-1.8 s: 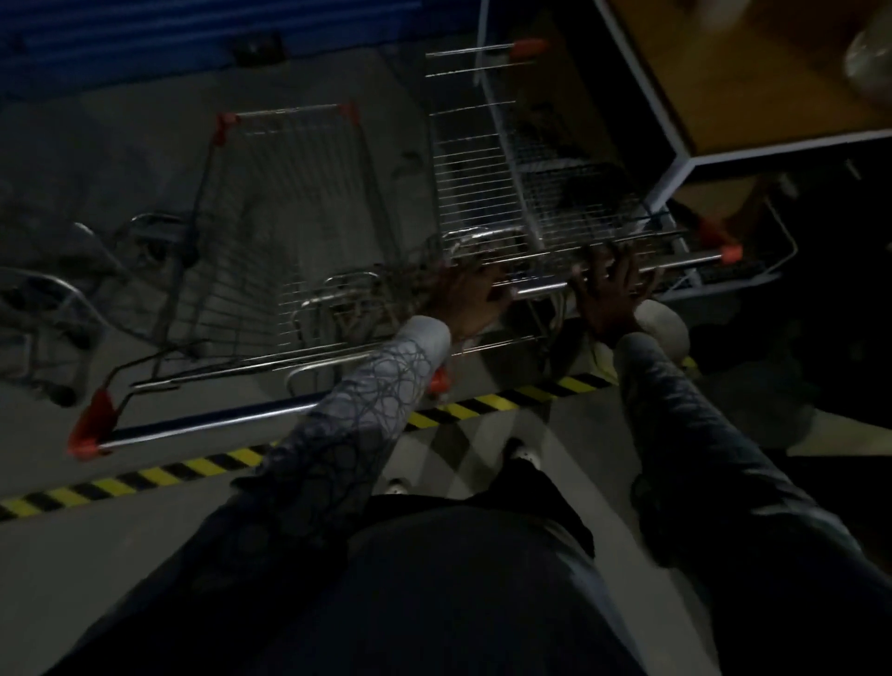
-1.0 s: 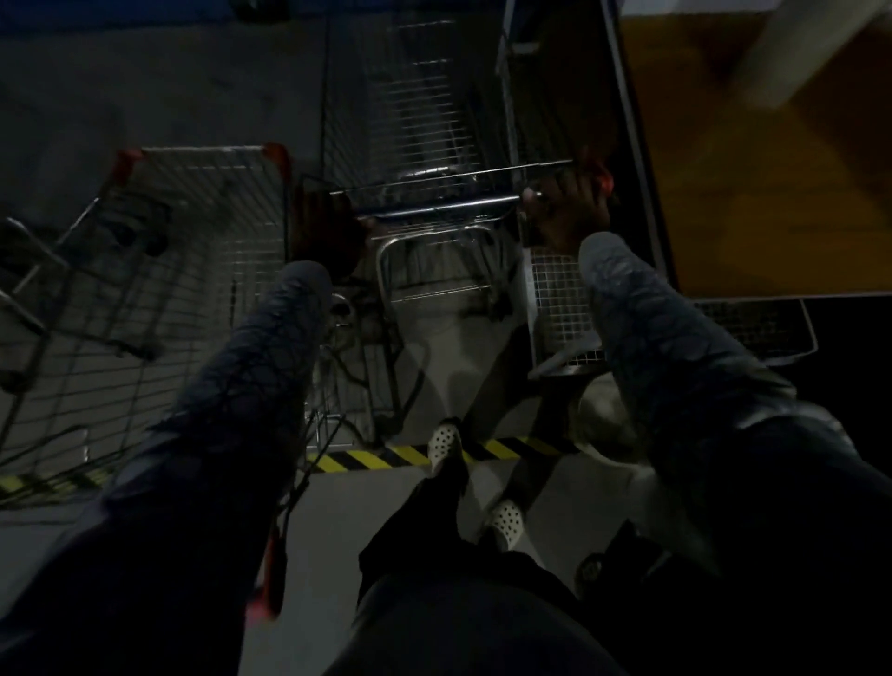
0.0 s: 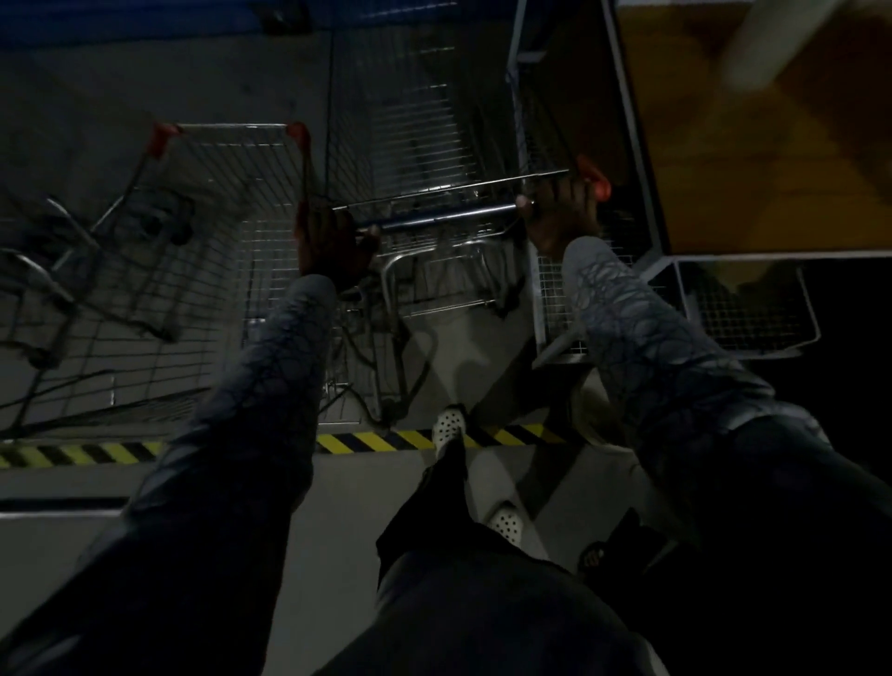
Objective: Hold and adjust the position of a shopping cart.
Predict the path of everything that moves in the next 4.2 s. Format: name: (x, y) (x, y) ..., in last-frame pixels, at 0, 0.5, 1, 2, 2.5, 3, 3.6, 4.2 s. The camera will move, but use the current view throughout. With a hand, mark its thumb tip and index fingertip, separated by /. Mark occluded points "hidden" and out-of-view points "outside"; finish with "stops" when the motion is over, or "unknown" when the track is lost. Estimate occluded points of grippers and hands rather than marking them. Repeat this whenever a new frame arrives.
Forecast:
wire shopping cart with red corners: (425, 119) (454, 251) (439, 340) (448, 391) (449, 397) (433, 428) (363, 407) (342, 398)
wire shopping cart with red corners: (188, 272) (188, 272) (188, 272) (188, 272) (188, 272) (219, 276) (247, 269) (257, 262)
left hand: (376, 236)/(341, 235) (390, 355)/(357, 348) (382, 455)/(349, 424) (383, 508)/(350, 484) (388, 517)/(359, 483) (149, 515)/(170, 509) (125, 477)/(144, 469) (79, 473)/(80, 489)
right hand: (522, 204)/(544, 201) (557, 348)/(581, 334) (567, 451)/(600, 413) (583, 486)/(607, 462) (576, 491)/(601, 462) (330, 485)/(338, 461) (239, 486)/(273, 458) (247, 479)/(281, 455)

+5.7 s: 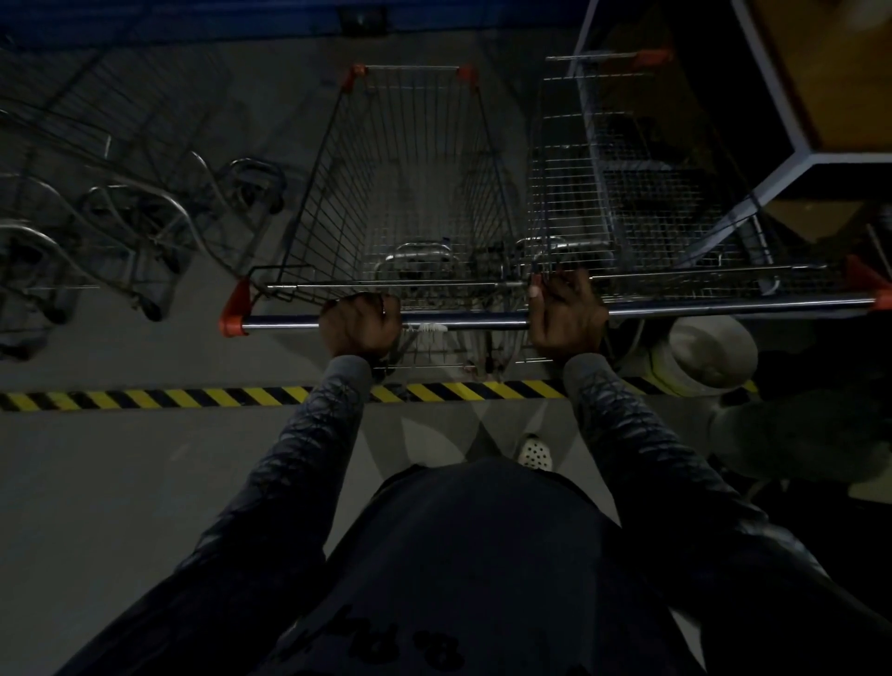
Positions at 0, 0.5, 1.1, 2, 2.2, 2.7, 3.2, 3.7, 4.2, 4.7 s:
wire shopping cart with red corners: (638, 192) (641, 194) (643, 193) (655, 191) (654, 190) (659, 185) stops
left hand: (386, 301)/(371, 324) (385, 313)/(374, 330) (396, 304)/(382, 329) (397, 306)/(385, 330) (398, 304)/(387, 328) (410, 305)/(392, 326) (408, 306)/(393, 330) (404, 302)/(387, 327) (404, 298)/(385, 320) (409, 299)/(394, 310)
right hand: (541, 285)/(542, 286) (542, 288)/(542, 291) (535, 293)/(547, 294) (540, 295)/(547, 298) (542, 294)/(550, 297) stops

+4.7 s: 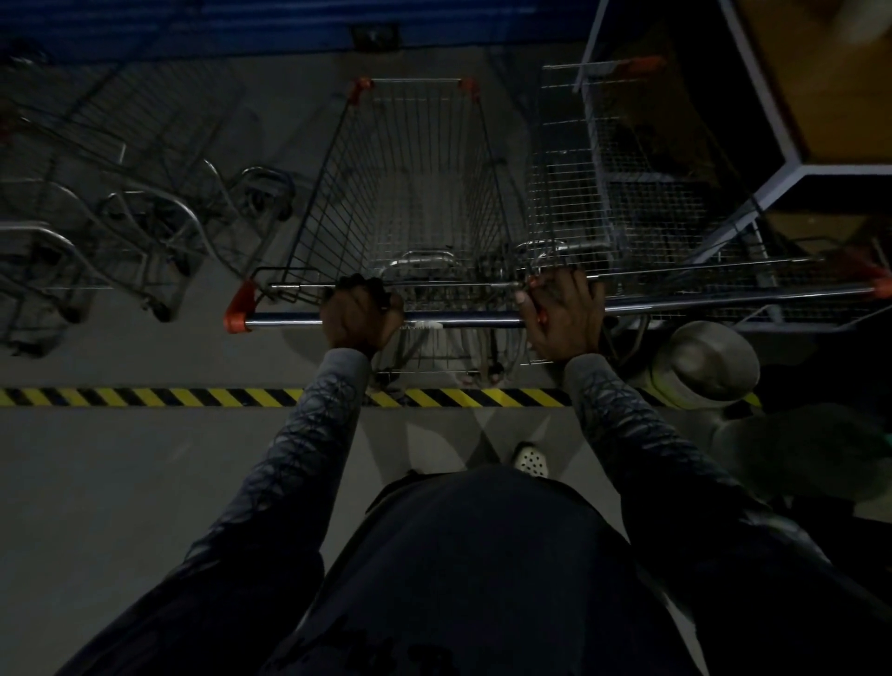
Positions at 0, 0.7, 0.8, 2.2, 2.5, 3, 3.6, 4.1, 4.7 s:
left hand: (392, 299)/(378, 310) (398, 288)/(387, 301) (401, 289)/(390, 301) (501, 304)/(483, 310) (499, 307)/(481, 315) (498, 303)/(483, 303) (490, 306)/(474, 324) (495, 301)/(481, 311) (509, 298)/(486, 311)
right hand: (527, 291)/(536, 297) (636, 250)/(608, 261) (634, 255)/(611, 265) (541, 291)/(555, 304) (545, 288)/(546, 289) (531, 284)/(537, 288) (535, 290)/(532, 289) (533, 290)/(531, 290) (536, 291)/(539, 290)

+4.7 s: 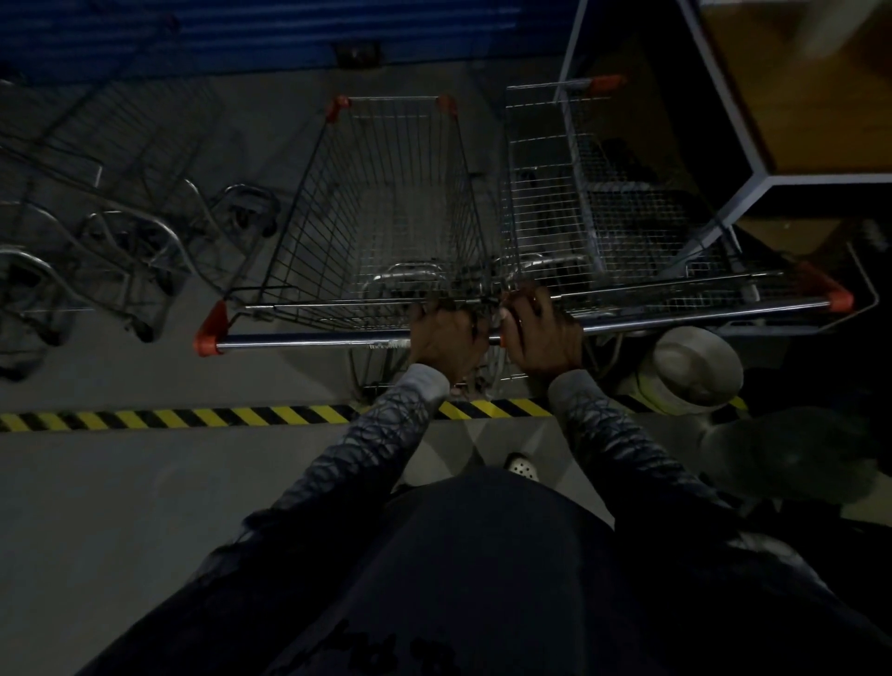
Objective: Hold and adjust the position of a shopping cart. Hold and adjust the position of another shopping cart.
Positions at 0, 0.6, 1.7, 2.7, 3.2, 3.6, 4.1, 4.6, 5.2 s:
wire shopping cart with red corners: (606, 209) (606, 209) (606, 206) (609, 206) (608, 205) (593, 222) stops
wire shopping cart with red corners: (383, 223) (383, 224) (383, 224) (384, 224) (385, 222) (400, 226) (428, 237) stops
shopping cart with white handle label: (105, 146) (105, 146) (105, 146) (105, 146) (105, 146) (105, 146) (105, 146) (105, 146) outside
left hand: (482, 317)/(461, 329) (475, 309)/(456, 299) (516, 312)/(492, 296) (509, 294)/(493, 277) (473, 289)/(458, 270) (360, 316)/(333, 295) (130, 380)/(108, 373) outside outside
right hand: (509, 309)/(513, 307) (529, 292)/(526, 289) (532, 283)/(525, 287) (587, 257)/(567, 265) (539, 253)/(536, 268) (426, 283)/(423, 278) (175, 301)/(192, 299) outside outside

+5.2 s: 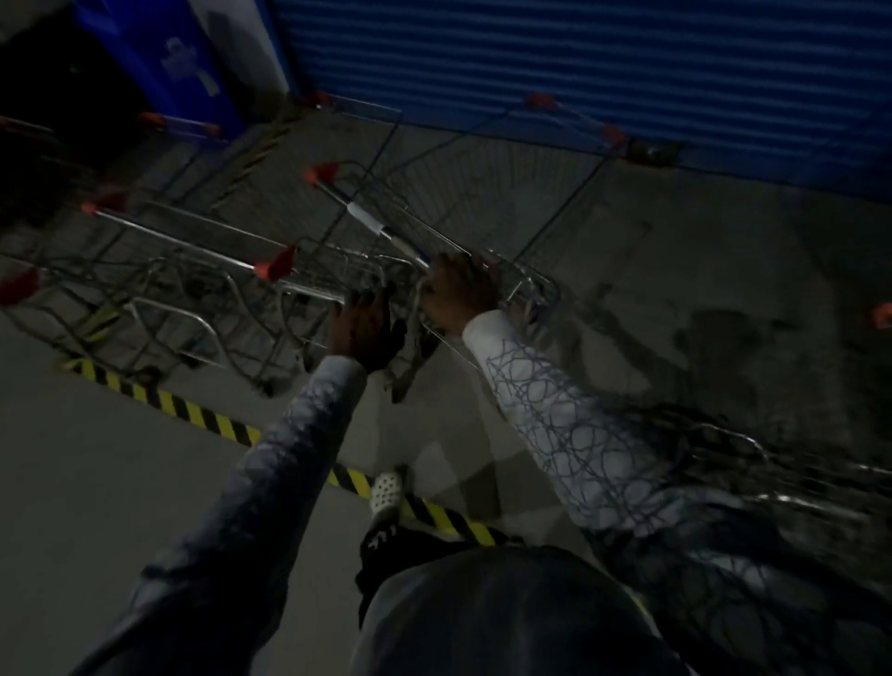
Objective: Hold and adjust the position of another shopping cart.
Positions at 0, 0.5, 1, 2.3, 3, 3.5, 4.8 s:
shopping cart with white handle label: (467, 209) (535, 218) (583, 196) (593, 188) (573, 246) (560, 274) (558, 332)
left hand: (402, 318)/(382, 288) (399, 240)/(398, 223) (503, 209)/(490, 196) (517, 252)/(519, 204) (497, 397)/(499, 319) (489, 488)/(481, 394) (488, 660)/(477, 543)
right hand: (421, 287)/(437, 272) (472, 256)/(522, 270) (588, 233)/(627, 233) (652, 269)/(677, 254) (664, 377)/(685, 373) (670, 472)/(694, 468) outside/(732, 650)

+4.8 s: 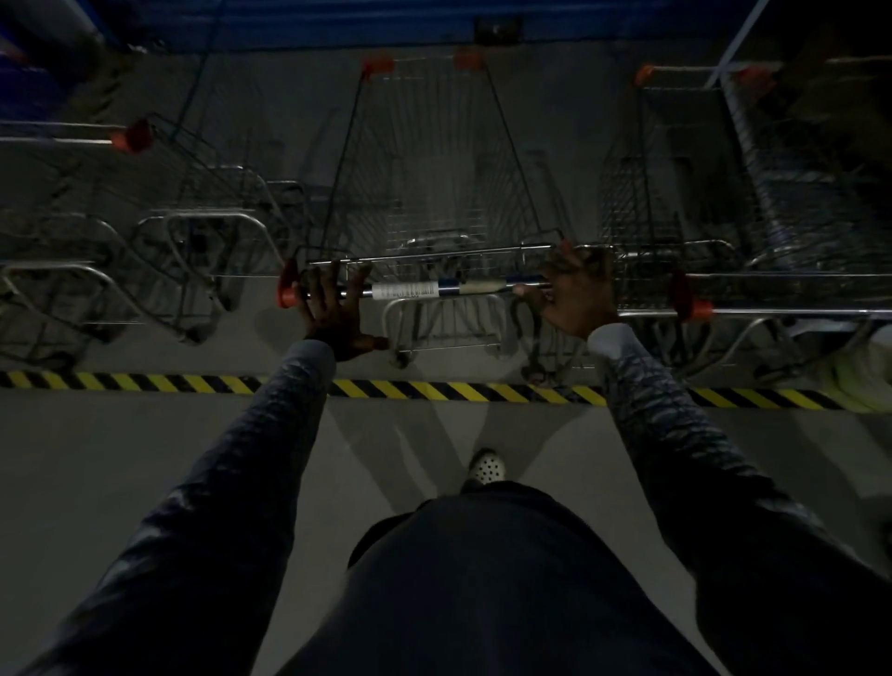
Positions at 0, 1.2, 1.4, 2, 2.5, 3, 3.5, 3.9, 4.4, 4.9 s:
shopping cart with white handle label: (429, 181) (422, 167) (405, 142) (348, 21) outside (284, 19) (273, 71) (269, 109) (278, 116) (329, 119)
left hand: (390, 345)/(359, 270) (362, 330)/(333, 274) (350, 297)/(315, 242) (302, 140)/(271, 100) (257, 98)/(236, 67) (254, 157)/(224, 119) (228, 232)/(194, 188) (219, 269)/(178, 231) (229, 276)/(184, 242) (267, 258)/(230, 233)
right hand: (520, 289)/(539, 278) (504, 277)/(522, 273) (481, 241)/(502, 240) (399, 97)/(419, 103) (343, 55)/(368, 68) (345, 99)/(372, 111) (329, 165)/(357, 172) (322, 211)/(356, 215) (325, 214)/(365, 224) (373, 222)/(411, 234)

